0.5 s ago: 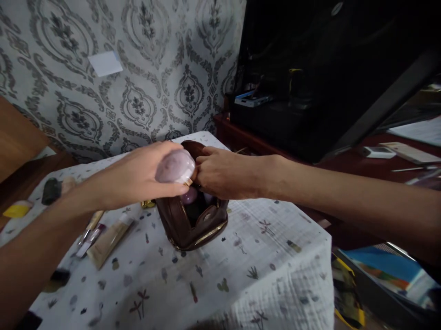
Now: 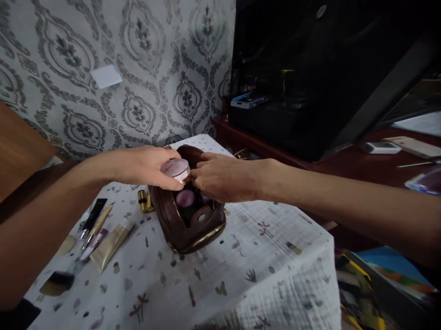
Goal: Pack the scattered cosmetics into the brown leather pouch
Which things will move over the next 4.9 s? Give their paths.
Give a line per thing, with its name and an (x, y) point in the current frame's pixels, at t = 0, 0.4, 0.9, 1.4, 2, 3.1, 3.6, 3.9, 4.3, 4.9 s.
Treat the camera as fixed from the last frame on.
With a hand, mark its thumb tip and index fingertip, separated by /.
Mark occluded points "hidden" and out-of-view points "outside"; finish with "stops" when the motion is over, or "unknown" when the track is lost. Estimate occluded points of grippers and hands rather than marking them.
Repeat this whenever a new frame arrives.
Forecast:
round pink compact: (176, 170) (183, 182) (191, 195) (192, 194) (193, 193) (186, 198) (184, 198) (186, 198) stops
cream tube with white cap: (111, 246) (111, 246) (111, 246) (111, 246) (111, 246) (111, 246) (111, 246) (117, 241) (121, 248) (115, 243)
brown leather pouch: (189, 207) (189, 207) (188, 205) (188, 206) (186, 205) (181, 201) (177, 200) (180, 200) stops
right hand: (204, 186)/(208, 194) (204, 188)/(209, 193) (201, 193)/(198, 187) (201, 193)/(192, 184) (197, 201)/(191, 197) (186, 197)/(190, 200) (181, 199)/(186, 199) (183, 199)/(188, 196) (193, 198)/(189, 196) (195, 198)/(188, 196)

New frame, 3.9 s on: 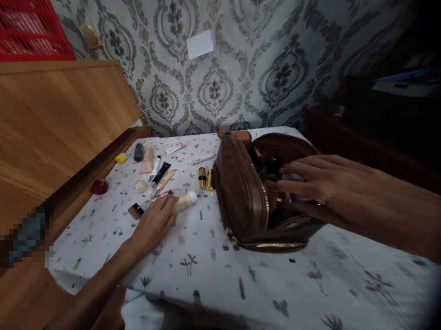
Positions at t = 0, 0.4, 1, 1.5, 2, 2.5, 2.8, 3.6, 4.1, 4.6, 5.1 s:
round pink compact: (276, 196) (270, 197) (268, 198) (269, 198) (276, 203) (281, 198) (280, 198) (285, 200) (286, 197) (291, 200) (290, 204)
pink bottle with rose-gold cap: hidden hidden hidden hidden hidden (307, 187) (306, 187) (298, 175) (303, 173) stops
right hand: (276, 196)/(274, 194) (284, 199)/(276, 195) (287, 201)/(275, 194) (291, 205)/(277, 198) (292, 205)/(276, 193) (311, 205)/(289, 187) (328, 202)/(311, 195) (316, 191)/(299, 170) (312, 209)/(299, 207) (310, 211)/(301, 212) (318, 213)/(295, 203)

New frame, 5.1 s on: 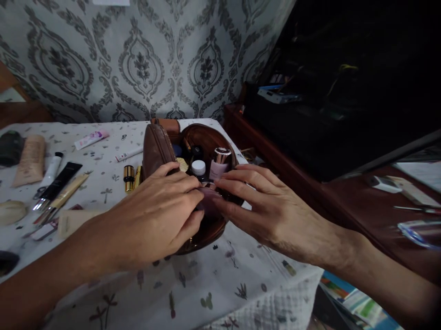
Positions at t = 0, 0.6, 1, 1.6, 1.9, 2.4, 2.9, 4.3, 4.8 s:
pink and white tube: (91, 139) (91, 139) (91, 139) (91, 139) (91, 139) (91, 139) (91, 139) (101, 142) (105, 146)
left hand: (205, 207)/(201, 213) (211, 216)/(203, 205) (165, 218)/(194, 191) (76, 209)/(88, 185) (80, 218)/(84, 194) (104, 219)/(100, 195) (86, 204)/(85, 185) (102, 145)/(95, 142) (103, 149)/(99, 149)
right hand: (227, 208)/(211, 199) (230, 212)/(211, 198) (234, 230)/(221, 221) (240, 241)/(221, 233) (234, 229)/(217, 222) unknown

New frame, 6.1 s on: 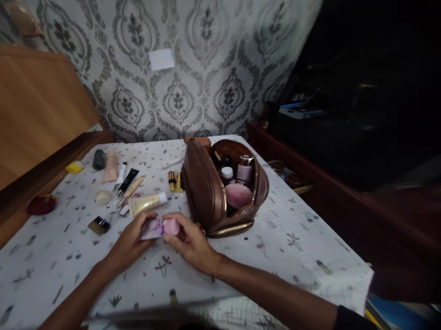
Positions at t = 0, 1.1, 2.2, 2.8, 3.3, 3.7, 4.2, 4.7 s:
cream tube with white cap: (147, 203) (147, 203) (147, 203) (147, 203) (147, 203) (147, 203) (155, 202) (153, 225)
pink and white tube: (161, 228) (207, 237) (270, 179) (249, 195) (241, 200) stops
left hand: (154, 234)/(158, 217) (184, 259)/(195, 211) (234, 239)/(246, 221) (232, 241)/(247, 220) (231, 241)/(245, 215) (185, 205)/(192, 192) (157, 213)/(153, 194) (149, 232)/(153, 216)
right hand: (164, 234)/(162, 219) (234, 258)/(222, 213) (277, 174)/(282, 162) (250, 195)/(245, 190) (244, 197)/(234, 193) (258, 201)/(245, 190) (195, 256)/(191, 264) (165, 239)/(155, 230)

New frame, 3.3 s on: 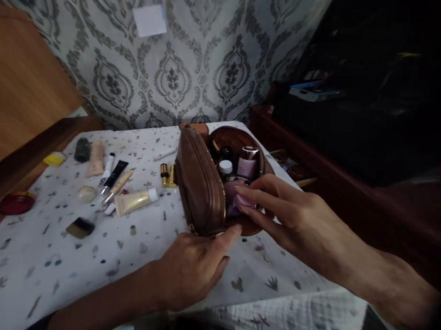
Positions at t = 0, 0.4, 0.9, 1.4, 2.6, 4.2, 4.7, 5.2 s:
cream tube with white cap: (134, 201) (134, 201) (143, 201) (140, 228) (165, 225) (155, 204) stops
dark green bottle: (83, 149) (83, 149) (83, 149) (83, 149) (83, 149) (84, 148) (92, 151) (87, 161)
left hand: (226, 254)/(244, 224) (173, 209)/(182, 193) (145, 213)/(141, 192) (136, 236)/(141, 217) (169, 279)/(182, 265) (92, 147)/(83, 152) (99, 154)/(87, 158) (90, 162)/(84, 166)
right hand: (244, 203)/(232, 195) (264, 214)/(248, 199) (184, 270)/(180, 278) (152, 246)/(141, 235) (164, 265)/(164, 250) (147, 242)/(146, 206) (147, 241)/(145, 209) (148, 241)/(142, 215)

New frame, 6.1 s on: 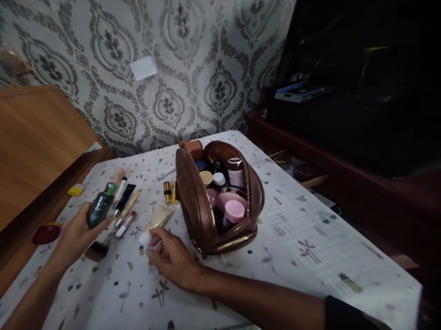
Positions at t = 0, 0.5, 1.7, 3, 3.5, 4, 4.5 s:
cream tube with white cap: (156, 222) (162, 214) stops
dark green bottle: (116, 212) (133, 241) (302, 175) hidden (196, 168) (201, 170) (203, 172)
right hand: (146, 253)/(147, 236) (143, 243)/(145, 231) (331, 173)/(354, 138) (199, 172)/(194, 169) (208, 172)/(193, 165) (200, 164)/(196, 169) (166, 278)/(161, 286)

